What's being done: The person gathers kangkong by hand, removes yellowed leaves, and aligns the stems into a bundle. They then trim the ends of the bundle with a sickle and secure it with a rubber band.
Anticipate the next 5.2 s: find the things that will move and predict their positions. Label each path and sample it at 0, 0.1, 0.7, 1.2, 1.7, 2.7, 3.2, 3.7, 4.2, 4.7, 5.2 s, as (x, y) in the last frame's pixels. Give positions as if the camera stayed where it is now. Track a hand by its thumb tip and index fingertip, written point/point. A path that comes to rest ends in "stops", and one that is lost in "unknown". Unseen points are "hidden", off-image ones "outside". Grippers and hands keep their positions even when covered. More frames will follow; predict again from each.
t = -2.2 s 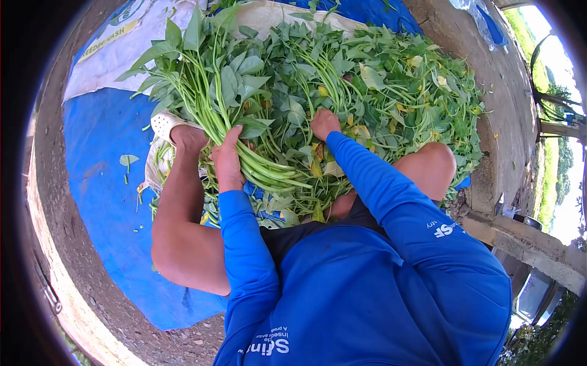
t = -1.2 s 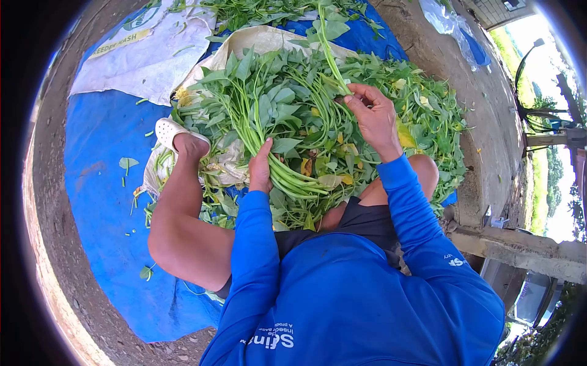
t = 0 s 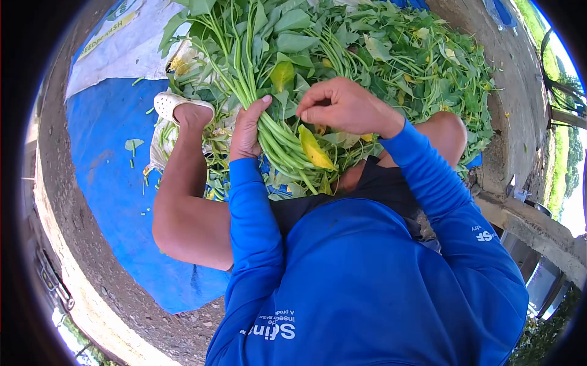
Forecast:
bundle of kangkong: (244, 81) (245, 79) (239, 82) (236, 82) (221, 81) (188, 86) (136, 128) (155, 110) (208, 87) (264, 99) (266, 92)
kangkong stem: hidden hidden hidden hidden hidden hidden (269, 99) (281, 56) outside hidden hidden
left hand: (267, 97)/(272, 92) (266, 95)/(269, 89) (263, 99)/(267, 90) (264, 98)/(265, 88) (258, 91)/(252, 84) (221, 88)/(222, 85) (166, 122)/(167, 119) (185, 108)/(182, 103) (244, 96)/(244, 97) (281, 104)/(290, 105) (299, 113)/(297, 111)
right hand: (304, 114)/(301, 109) (308, 143)/(306, 131) (313, 158)/(315, 145) (334, 137)/(320, 123) (318, 152)/(326, 151) (304, 146)/(312, 93) (271, 122)/(274, 114) (289, 74)/(290, 74) (392, 20)/(383, 15) (301, 121)/(303, 123) (282, 77)/(288, 76)

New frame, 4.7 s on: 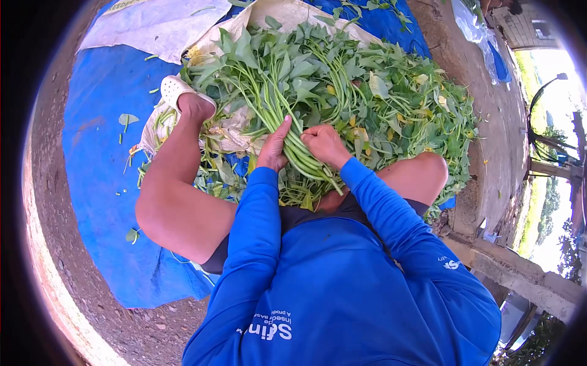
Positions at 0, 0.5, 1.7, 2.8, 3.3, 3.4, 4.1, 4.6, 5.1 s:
bundle of kangkong: (272, 108) (275, 102) (198, 91) (231, 80) (250, 85) (256, 90) (253, 102) (243, 89) (275, 101)
kangkong stem: hidden hidden hidden (388, 61) (369, 39) (331, 59) hidden hidden hidden
kangkong stem: hidden hidden (320, 78) (320, 78) (320, 78) (320, 78) (313, 88) (345, 61) (337, 67)
left hand: (287, 116)/(293, 119) (300, 128)/(298, 127) (225, 103)/(219, 99) (254, 100)/(254, 101) (275, 107)/(274, 108) (276, 112)/(277, 112) (272, 121)/(270, 117) (266, 110)/(262, 107) (297, 120)/(297, 121)
right hand: (301, 136)/(302, 138) (293, 91)/(298, 92) (275, 149)/(266, 144) (403, 90)/(395, 80) (394, 82)/(392, 69) (356, 94)/(353, 82) (311, 110)/(313, 114) (347, 80)/(348, 76) (347, 105)/(348, 98)

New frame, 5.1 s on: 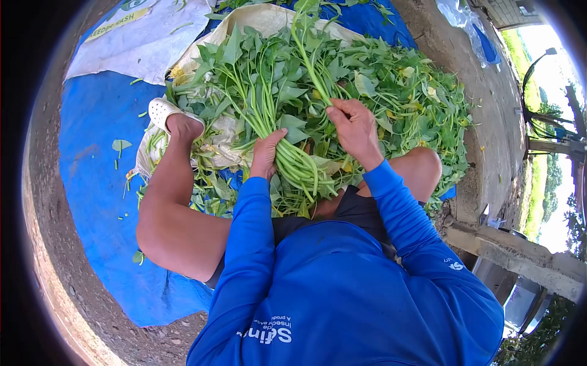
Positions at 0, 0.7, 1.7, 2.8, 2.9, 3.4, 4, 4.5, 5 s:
bundle of kangkong: (260, 114) (268, 121) (260, 107) (172, 114) (163, 119) (165, 127) (156, 113) (156, 112) (164, 108)
handful of loose kangkong: (326, 87) (326, 87) (326, 87) (326, 87) (326, 87) (326, 87) (318, 75) (268, 35) (273, 42)
left hand: (283, 131)/(284, 132) (290, 142)/(289, 138) (280, 124)/(280, 119) (183, 117)/(195, 109) (176, 118)/(186, 108) (178, 119)/(184, 115) (179, 116)/(184, 107) (175, 120)/(180, 114) (185, 119)/(193, 113)
right hand: (329, 113)/(330, 105) (294, 120)/(294, 117) (304, 139)/(314, 114) (331, 188)/(325, 189) (348, 168)/(343, 170) (266, 202)/(266, 202) (320, 105)/(333, 92) (261, 68)/(271, 62) (347, 106)/(352, 102)

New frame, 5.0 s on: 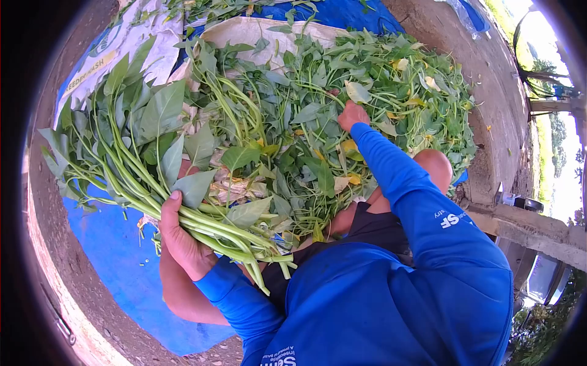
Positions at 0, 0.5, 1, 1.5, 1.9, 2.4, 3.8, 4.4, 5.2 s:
bundle of kangkong: (151, 183) (156, 183) (202, 161) (253, 155) (266, 156) (262, 158) (213, 162) (213, 146) (182, 163)
kangkong stem with brown leaf: (338, 99) (371, 65) (393, 65) (314, 103) (288, 162) hidden hidden hidden hidden
kangkong clump with yellowed leaves: hidden hidden hidden hidden hidden hidden (325, 106) (325, 106) (349, 95)
left hand: (175, 192)/(183, 176) (178, 193)/(184, 180) (233, 177)/(231, 172) (277, 163)/(281, 162) (285, 168)/(289, 166) (286, 174)/(287, 173) (243, 170)/(240, 169) (242, 161)/(234, 157) (213, 172)/(211, 168)
right hand: (343, 114)/(349, 108) (381, 81)/(371, 80) (417, 94)/(402, 89) (324, 123)/(316, 117) (303, 182)/(302, 189) (299, 152)/(298, 149) (284, 165)/(288, 148) (314, 129)/(335, 103) (362, 82)/(353, 76)

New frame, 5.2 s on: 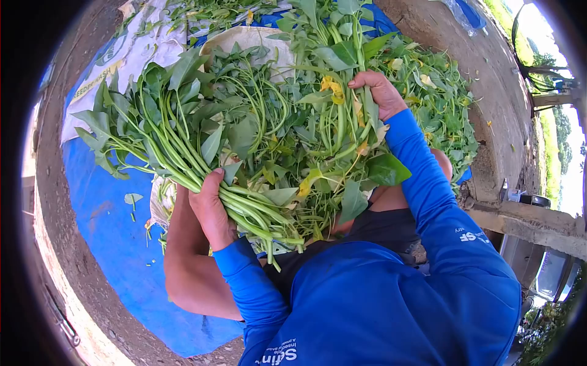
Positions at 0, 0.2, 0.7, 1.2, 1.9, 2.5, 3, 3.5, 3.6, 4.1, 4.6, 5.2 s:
bundle of kangkong: (185, 163) (154, 179) (146, 191) (157, 188) (165, 176) (203, 157) (243, 132) (257, 158) (254, 155) (222, 140) (208, 150) (153, 182)
kangkong clump with yellowed leaves: (341, 96) (281, 101) (263, 118) stops
kangkong stem: hidden hidden hidden (264, 111) (308, 53) (319, 111) (362, 49) (266, 156) (263, 153) hidden hidden hidden
left hand: (213, 171)/(212, 168) (185, 185)/(181, 173) (169, 194)/(179, 193) (184, 191)/(179, 179) (197, 191)/(198, 184) (236, 184)/(230, 176) (274, 150)/(271, 147) (275, 167)/(283, 166) (276, 165)/(281, 165) (254, 155)/(251, 151) (237, 158)/(237, 153) (184, 187)/(186, 182)
right hand: (352, 82)/(343, 77) (295, 71)/(284, 79) (298, 126)/(303, 124) (271, 132)/(273, 132) (351, 108)/(344, 93) (329, 150)/(322, 134) (377, 99)/(378, 84) (293, 180)/(287, 170) (288, 183)/(283, 172) (320, 195)/(315, 179) (321, 192)/(311, 184) (361, 110)/(366, 100)

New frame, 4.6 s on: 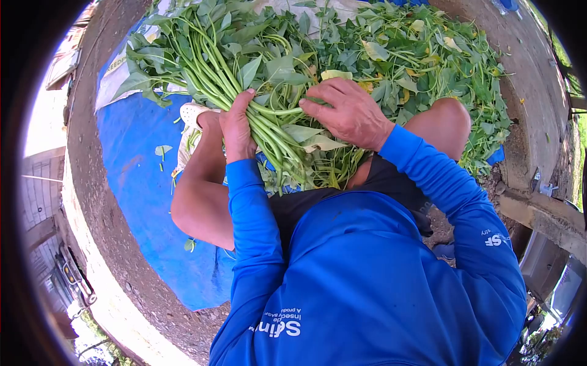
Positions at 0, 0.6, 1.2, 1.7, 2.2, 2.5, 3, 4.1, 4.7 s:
bundle of kangkong: (223, 84) (172, 109) (181, 114) (174, 120) (174, 121) (173, 119) (177, 112) (163, 116) (162, 112)
kangkong clump with yellowed leaves: (281, 66) (281, 66) (281, 66) (281, 66) (281, 66) (281, 66) (281, 66) (275, 53) (263, 44)
left hand: (248, 90)/(250, 89) (198, 114)/(202, 112) (201, 114)/(210, 111) (195, 120)/(202, 114) (204, 126)/(208, 115) (202, 117)/(203, 110) (211, 121)/(208, 110) (192, 119)/(187, 119) (197, 119)/(191, 117)
right hand: (319, 116)/(307, 104) (374, 58)/(380, 49) (278, 150)/(277, 142) (344, 106)/(335, 97) (259, 130)/(256, 129) (261, 165)/(263, 162) (243, 118)/(224, 108) (284, 76)/(318, 55) (284, 61)/(292, 51)

